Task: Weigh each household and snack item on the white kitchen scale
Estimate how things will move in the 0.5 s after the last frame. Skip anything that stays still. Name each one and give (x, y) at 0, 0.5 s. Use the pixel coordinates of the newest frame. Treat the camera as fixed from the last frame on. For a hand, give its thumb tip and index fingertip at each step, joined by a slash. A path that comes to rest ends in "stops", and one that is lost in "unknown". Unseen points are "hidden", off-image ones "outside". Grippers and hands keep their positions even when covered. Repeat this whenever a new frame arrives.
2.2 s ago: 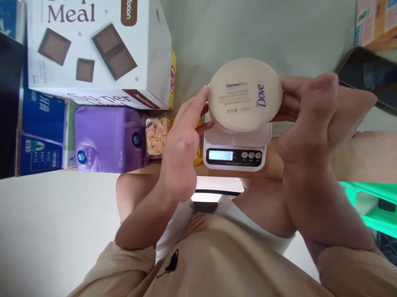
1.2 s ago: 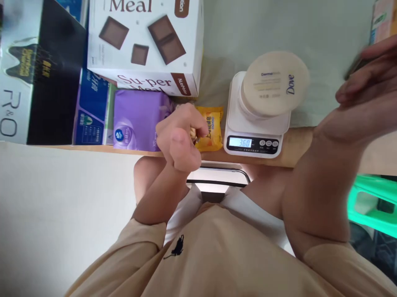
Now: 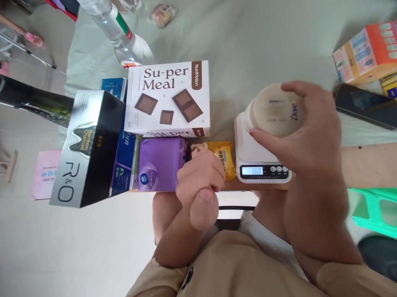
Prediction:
round beige Dove jar: (275, 111) (233, 94)
left hand: (212, 190)/(217, 197) (167, 183)/(187, 197)
right hand: (250, 130)/(273, 91) (219, 115)/(226, 83)

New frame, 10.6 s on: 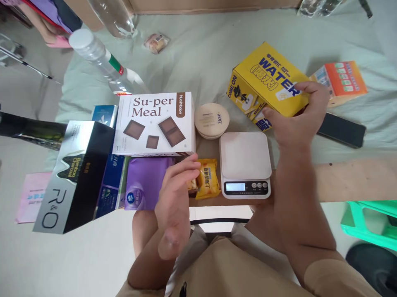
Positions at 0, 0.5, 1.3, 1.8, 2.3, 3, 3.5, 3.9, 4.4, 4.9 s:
yellow WATER box: (268, 87) (254, 94) (245, 93) stops
orange soap multipack: (340, 83) (340, 83) (340, 83) (350, 74) (361, 64) (253, 155) stops
left hand: (139, 274)/(197, 174) (147, 270)/(202, 176) (185, 254)/(213, 180) (176, 259)/(212, 190) (170, 272)/(210, 200) (233, 203)/(237, 164) (212, 190)/(218, 186) (221, 191)/(223, 202) (221, 192)/(234, 189) (223, 197)/(227, 200)
right hand: (260, 113)/(289, 91) (274, 122)/(282, 97) (286, 114)/(290, 102) unknown

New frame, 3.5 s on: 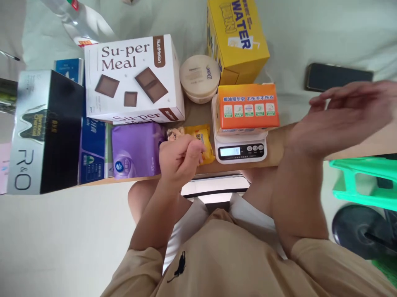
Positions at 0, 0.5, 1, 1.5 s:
left hand: (197, 142)/(206, 142) (208, 142)/(212, 157) (207, 143)/(221, 140) (210, 147)/(215, 154)

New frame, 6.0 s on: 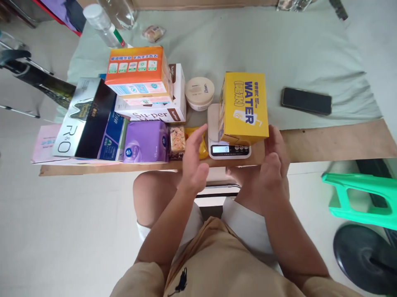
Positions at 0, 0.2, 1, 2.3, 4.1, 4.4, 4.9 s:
yellow WATER box: (244, 107) (244, 107) (244, 107) (253, 68) (356, 133) stops
left hand: (205, 166)/(208, 133) (199, 152)/(208, 155) (204, 155)/(205, 167) (248, 142)/(243, 82) (222, 163)/(221, 165) (150, 159)/(174, 157) (36, 149)/(109, 161)
right hand: (265, 156)/(270, 129) (266, 158)/(270, 135) (269, 155)/(271, 135) (282, 94)/(276, 73) outside/(388, 127) (196, 150)/(192, 136) (178, 155)/(168, 133)

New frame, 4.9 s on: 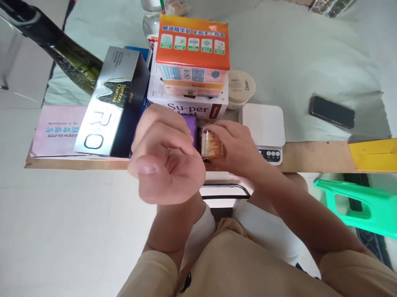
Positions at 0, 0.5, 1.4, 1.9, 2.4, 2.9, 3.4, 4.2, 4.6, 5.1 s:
clear-wrapped square snack: (213, 144) (267, 121) (267, 120) (329, 140) (354, 155) (352, 152) stops
small yellow soap packet: (227, 139) (227, 139) (227, 139) (227, 139) (227, 139) (227, 139) (234, 145) (275, 111) (270, 119) (281, 118)
left hand: (123, 145)/(188, 164) (295, 139)/(269, 153) (277, 136)/(268, 124) (298, 168)/(310, 156) (293, 165)/(299, 163) (276, 136)/(266, 137) (246, 124)/(240, 136) (260, 122)/(247, 140) (272, 125)/(262, 124) (262, 131)/(257, 132)
right hand: (211, 154)/(203, 128) (259, 137)/(259, 114) (281, 128)/(276, 122) (343, 143)/(349, 142) (379, 167)/(372, 169) (314, 160)/(310, 156) (218, 167)/(218, 134) (261, 136)/(271, 99) (262, 138)/(266, 104) (317, 108)/(299, 100)

